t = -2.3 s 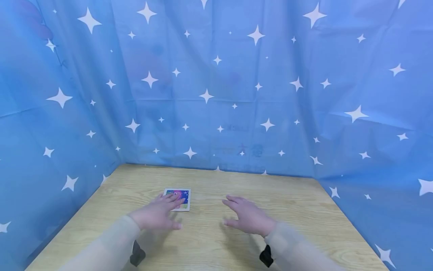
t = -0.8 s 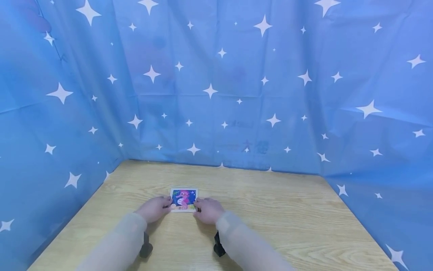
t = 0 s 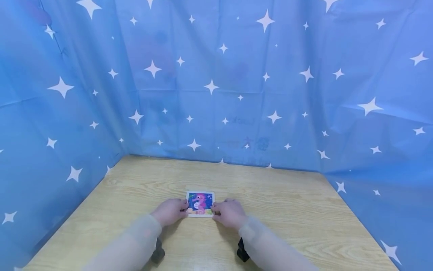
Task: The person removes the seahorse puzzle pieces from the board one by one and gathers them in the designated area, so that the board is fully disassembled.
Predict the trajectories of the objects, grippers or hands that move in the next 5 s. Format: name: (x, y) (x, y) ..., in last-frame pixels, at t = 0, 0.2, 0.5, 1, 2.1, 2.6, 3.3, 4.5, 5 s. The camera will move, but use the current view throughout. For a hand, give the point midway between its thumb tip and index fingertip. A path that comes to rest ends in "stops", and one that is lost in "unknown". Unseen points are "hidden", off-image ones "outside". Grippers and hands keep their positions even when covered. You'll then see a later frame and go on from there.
white seahorse puzzle board: (200, 204) (204, 207) (211, 211) (219, 217) (223, 221) stops
blue and green puzzle piece: (193, 196) (197, 198) (203, 202) (211, 208) hidden (213, 211) stops
pink seahorse head puzzle piece: (201, 196) (205, 199) (212, 203) (219, 208) (223, 212) (223, 212) hidden hidden hidden
dark blue starry puzzle piece: (209, 196) (213, 199) (220, 204) (228, 209) (232, 213) (232, 213) hidden hidden hidden
left hand: (194, 210) (198, 212) (205, 217) (213, 224) (224, 227) (225, 233) stops
right hand: (217, 214) (221, 217) (229, 223) (238, 230) (242, 235) (241, 230) (221, 208) (220, 211) (219, 212)

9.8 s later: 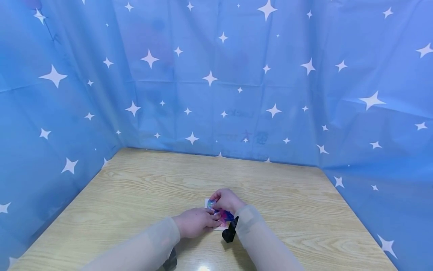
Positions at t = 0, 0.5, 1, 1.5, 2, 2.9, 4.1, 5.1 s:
blue and green puzzle piece: (211, 204) (211, 203) (211, 203) (212, 203) (211, 203) (219, 199) (252, 197) (252, 197)
right hand: (217, 205) (217, 204) (217, 205) (217, 203) (217, 201) (225, 197) (258, 196) (257, 194)

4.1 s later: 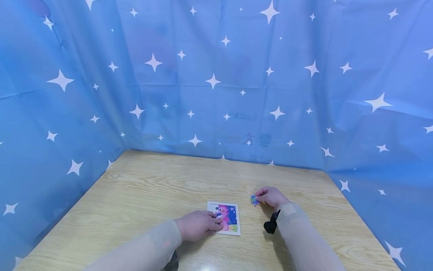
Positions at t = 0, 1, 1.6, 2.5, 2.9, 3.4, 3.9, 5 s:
right hand: (261, 199) (260, 197) (230, 202) (223, 210) (223, 210) (223, 209) (226, 208) (227, 207)

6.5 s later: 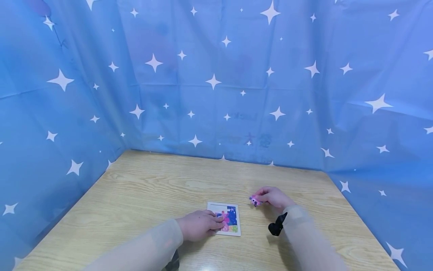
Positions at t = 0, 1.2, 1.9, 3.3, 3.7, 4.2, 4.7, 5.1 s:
pink seahorse head puzzle piece: (255, 200) (270, 203) stops
right hand: (261, 198) (277, 203) (266, 196) (234, 213) (234, 213) (233, 213) (233, 210) (233, 209)

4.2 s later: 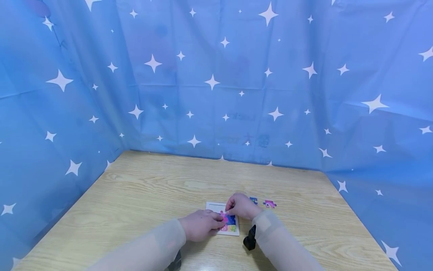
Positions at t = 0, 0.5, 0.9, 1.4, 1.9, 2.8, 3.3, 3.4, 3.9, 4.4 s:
dark blue starry puzzle piece: (231, 210) (229, 208) (230, 208) (231, 207) (230, 207) (260, 201) (280, 203) (282, 203) (286, 206) (287, 206)
right hand: (232, 213) (232, 210) (232, 209) (233, 209) (236, 207) (266, 199) (287, 201) (289, 202) (293, 204) (295, 206)

